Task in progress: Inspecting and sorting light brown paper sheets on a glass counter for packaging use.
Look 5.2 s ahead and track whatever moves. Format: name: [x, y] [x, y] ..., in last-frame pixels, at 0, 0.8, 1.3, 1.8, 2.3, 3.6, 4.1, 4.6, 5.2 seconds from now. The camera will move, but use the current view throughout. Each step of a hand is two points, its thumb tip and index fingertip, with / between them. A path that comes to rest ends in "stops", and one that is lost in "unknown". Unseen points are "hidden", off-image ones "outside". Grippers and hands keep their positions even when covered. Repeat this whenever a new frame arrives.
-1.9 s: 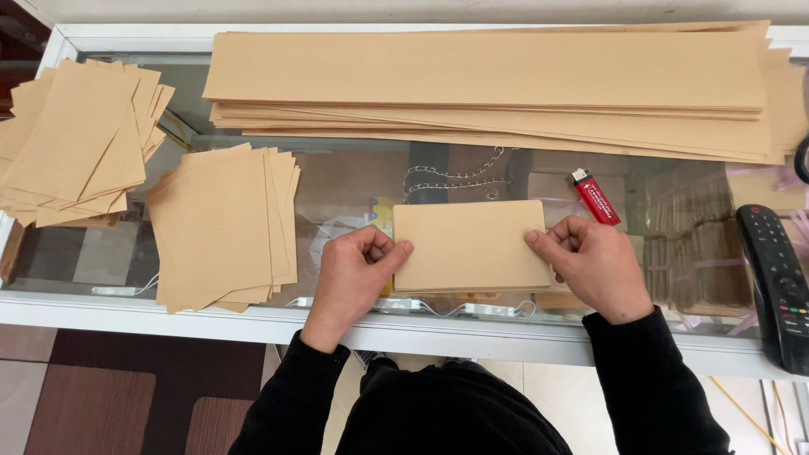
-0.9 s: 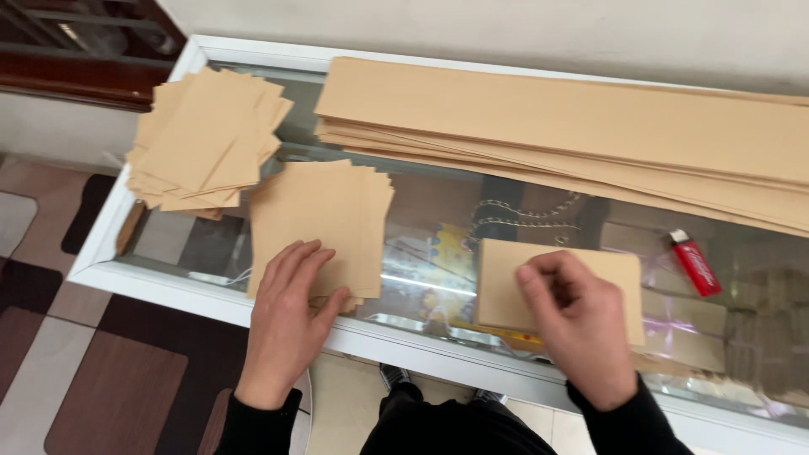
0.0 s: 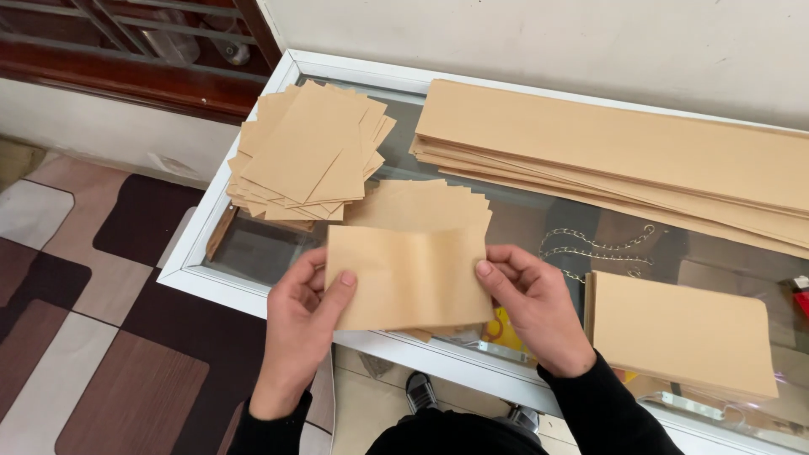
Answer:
light brown paper sheet: [410, 278] [611, 300] [665, 321] [658, 321] [660, 324] [678, 334] [678, 334] [678, 334] hidden
light brown paper sheet: hidden [403, 242] [403, 242] [403, 242] [403, 242] [405, 255] [429, 237] [493, 277] [647, 308]
left hand: [351, 276]/[351, 253] [522, 291]/[516, 301] [588, 306]/[570, 317] [584, 308]/[567, 320] [588, 310]/[565, 324] [435, 319]/[415, 265] [458, 297]/[462, 276] [426, 261]/[421, 273] [580, 298]/[561, 312]
right hand: [482, 269]/[471, 265] [698, 308]/[698, 318] [739, 336]/[736, 354] [729, 332]/[730, 356] [727, 338]/[744, 355] [514, 295]/[492, 281] [460, 279]/[450, 271] [559, 278]/[535, 259] [736, 319]/[747, 347]

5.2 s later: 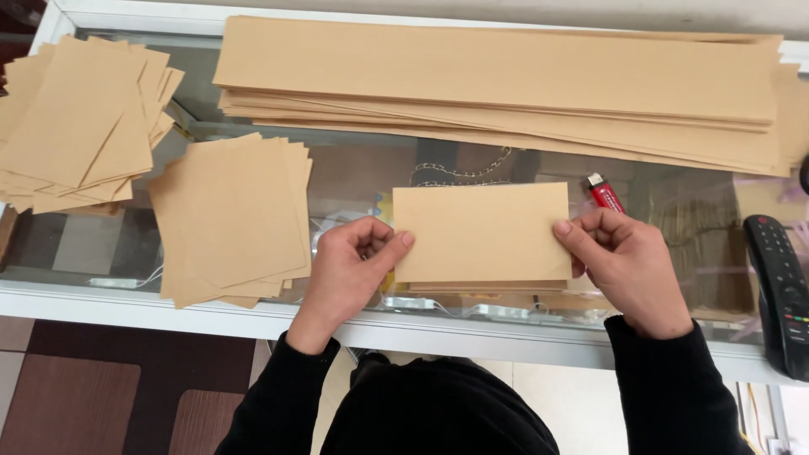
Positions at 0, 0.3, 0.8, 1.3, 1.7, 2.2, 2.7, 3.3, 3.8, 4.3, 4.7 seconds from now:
light brown paper sheet: [482, 233] [494, 246] [493, 248] [490, 249] [500, 249] [507, 252] [507, 252] [507, 252] hidden hidden hidden
light brown paper sheet: [238, 212] [238, 212] [238, 212] [238, 212] [238, 212] [238, 212] [225, 221] [244, 261] [378, 235] [494, 236] [496, 242]
left hand: [410, 238]/[394, 257] [430, 248]/[407, 268] [431, 249]/[409, 268] [410, 240]/[401, 261] [448, 272]/[419, 235] [303, 283]/[280, 231] [205, 278]/[219, 266] [172, 258]/[190, 257] [302, 252]/[311, 263] [426, 245]/[407, 266] [424, 247]/[411, 260]
right hand: [559, 225]/[571, 249] [562, 241]/[579, 268] [558, 243]/[576, 269] [575, 240]/[575, 251] [575, 256]/[573, 238] [497, 224]/[487, 207] [332, 221]/[336, 190] [316, 236]/[346, 261] [465, 231]/[466, 240] [565, 234]/[579, 258] [565, 241]/[571, 259]

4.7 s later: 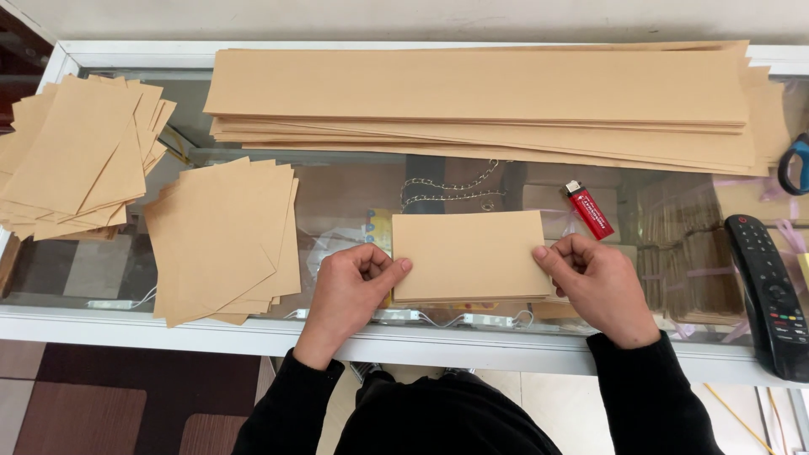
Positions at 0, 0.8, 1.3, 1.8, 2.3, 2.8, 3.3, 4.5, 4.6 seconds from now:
light brown paper sheet: [212, 241] [212, 241] [212, 241] [197, 245] [150, 257] [206, 250] [276, 249] [406, 250] [420, 247]
left hand: [404, 263]/[392, 276] [380, 255]/[381, 261] [288, 286]/[277, 267] [261, 305]/[233, 247] [144, 279]/[166, 271] [172, 286]/[180, 274] [209, 298]/[212, 261] [318, 221]/[322, 217] [328, 220]/[335, 217]
right hand: [542, 252]/[549, 270] [554, 245]/[559, 252] [444, 220]/[451, 228] [246, 231]/[251, 201] [258, 189]/[267, 171] [260, 220]/[260, 221] [348, 214]/[347, 216] [477, 242]/[469, 247] [494, 225]/[482, 234]

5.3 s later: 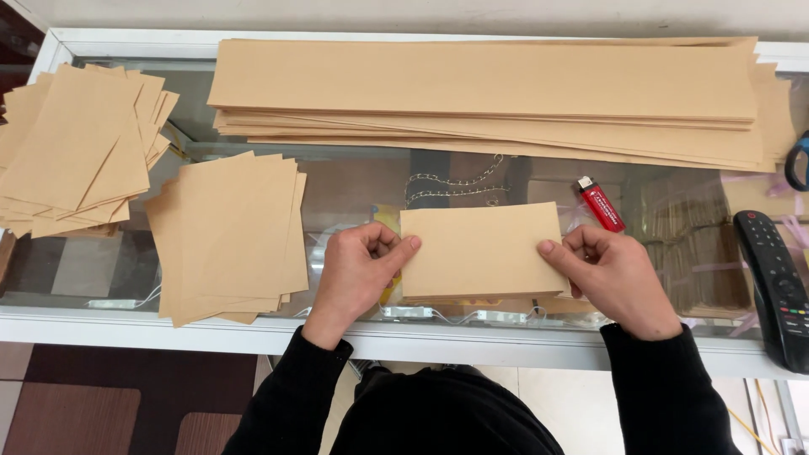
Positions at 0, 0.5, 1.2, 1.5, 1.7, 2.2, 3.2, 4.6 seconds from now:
light brown paper sheet: [236, 235] [236, 235] [236, 235] [236, 235] [236, 235] [247, 245] [239, 255] [485, 245]
left hand: [417, 241]/[396, 265] [414, 247]/[402, 260] [429, 271]/[404, 240] [417, 266]/[398, 237] [332, 258]/[331, 230] [284, 310]/[258, 254] [128, 289]/[139, 276] [418, 255]/[406, 270]
right hand: [543, 244]/[572, 274] [537, 252]/[554, 275] [553, 258]/[555, 235] [556, 254]/[559, 231] [574, 226]/[578, 206] [311, 272]/[306, 244] [300, 232]/[320, 182] [547, 246]/[558, 263]

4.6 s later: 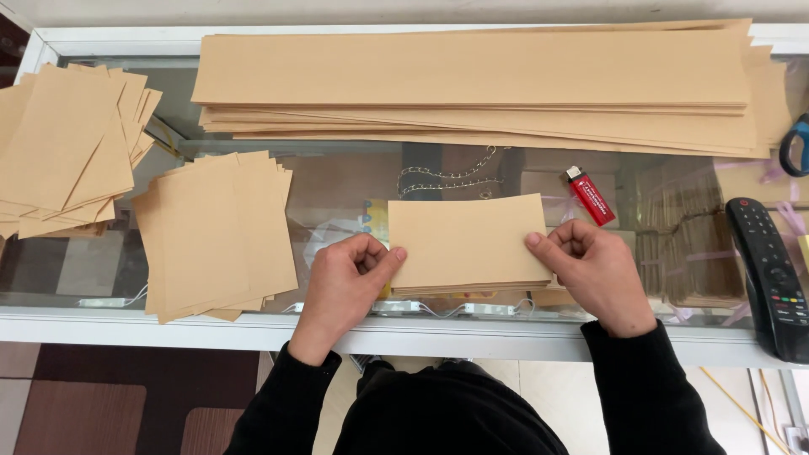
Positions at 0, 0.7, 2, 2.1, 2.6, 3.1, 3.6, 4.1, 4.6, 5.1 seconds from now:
light brown paper sheet: [469, 240] [468, 245] [487, 248] [487, 248] [487, 248] [487, 248] hidden hidden hidden hidden
light brown paper sheet: [215, 235] [215, 235] [215, 235] [208, 244] [149, 245] [253, 260] [400, 231] [473, 233] [473, 239] [477, 244]
left hand: [399, 253]/[389, 268] [402, 258]/[387, 274] [250, 316]/[221, 253] [249, 315]/[225, 258] [172, 283]/[184, 289] [190, 264]/[136, 218] [326, 240]/[329, 259] [407, 241]/[384, 265] [409, 248]/[388, 268] [390, 236]/[386, 248]
right hand: [533, 239]/[545, 256] [527, 244]/[547, 254] [334, 262]/[328, 241] [279, 288]/[276, 263] [238, 286]/[247, 252] [332, 234]/[334, 271] [492, 218]/[489, 224] [542, 226]/[559, 255] [536, 235]/[555, 260] [565, 230]/[562, 232]

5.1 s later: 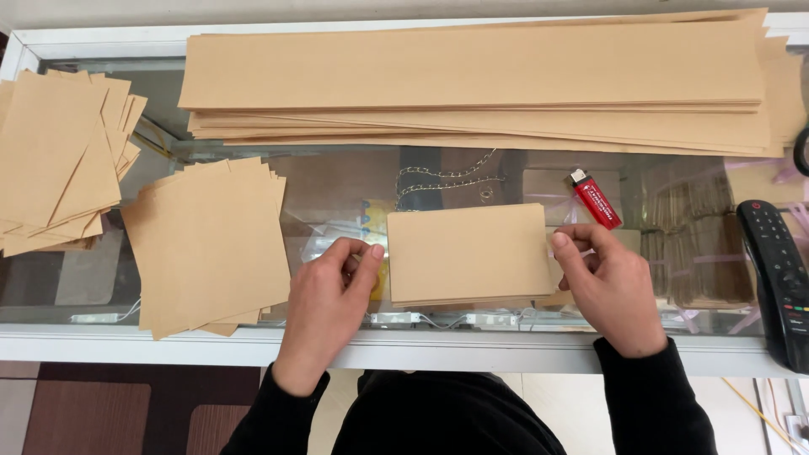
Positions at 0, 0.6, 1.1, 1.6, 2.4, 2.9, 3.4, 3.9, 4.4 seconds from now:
light brown paper sheet: [210, 245] [210, 245] [224, 260] [202, 248] [323, 258] [448, 237] [477, 251] stops
left hand: [379, 251]/[376, 262] [367, 277]/[349, 238] [267, 331]/[241, 268] [193, 301]/[216, 291] [228, 263]/[235, 292] [360, 241]/[362, 258] [410, 252]/[391, 275] [409, 258]/[395, 273] [409, 272]/[386, 245]
right hand: [562, 238]/[560, 239] [560, 242]/[565, 224] [340, 260]/[336, 245] [208, 298]/[213, 268] [402, 224]/[395, 253] [538, 212]/[539, 234] [545, 234]/[565, 262] [538, 237]/[554, 254] [551, 240]/[552, 228]

